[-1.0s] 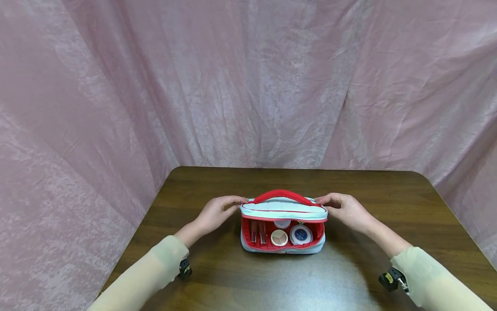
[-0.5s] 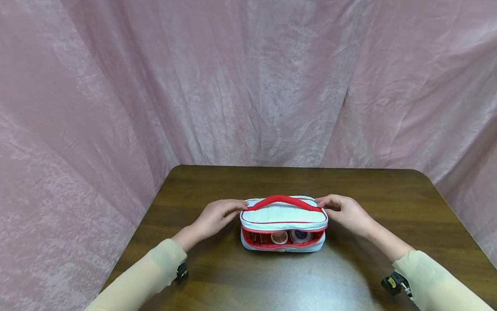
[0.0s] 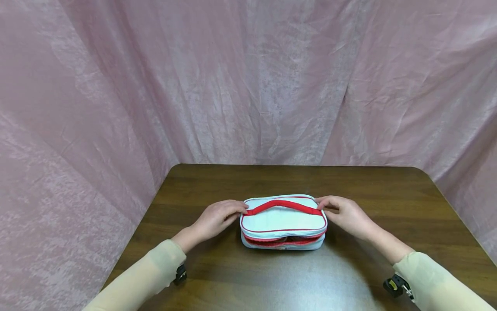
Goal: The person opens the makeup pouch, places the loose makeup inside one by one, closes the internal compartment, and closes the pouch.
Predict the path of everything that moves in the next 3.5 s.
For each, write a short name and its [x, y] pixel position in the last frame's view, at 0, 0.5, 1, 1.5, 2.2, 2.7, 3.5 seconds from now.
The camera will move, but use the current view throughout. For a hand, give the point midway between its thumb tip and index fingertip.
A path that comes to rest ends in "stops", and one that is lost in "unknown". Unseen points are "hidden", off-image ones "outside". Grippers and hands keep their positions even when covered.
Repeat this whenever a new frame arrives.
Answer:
left hand: [241, 214] [241, 218] [241, 219] [240, 218] [240, 218] [246, 208] [271, 196]
right hand: [317, 211] [319, 214] [319, 213] [321, 211] [322, 205] [321, 202] [324, 191]

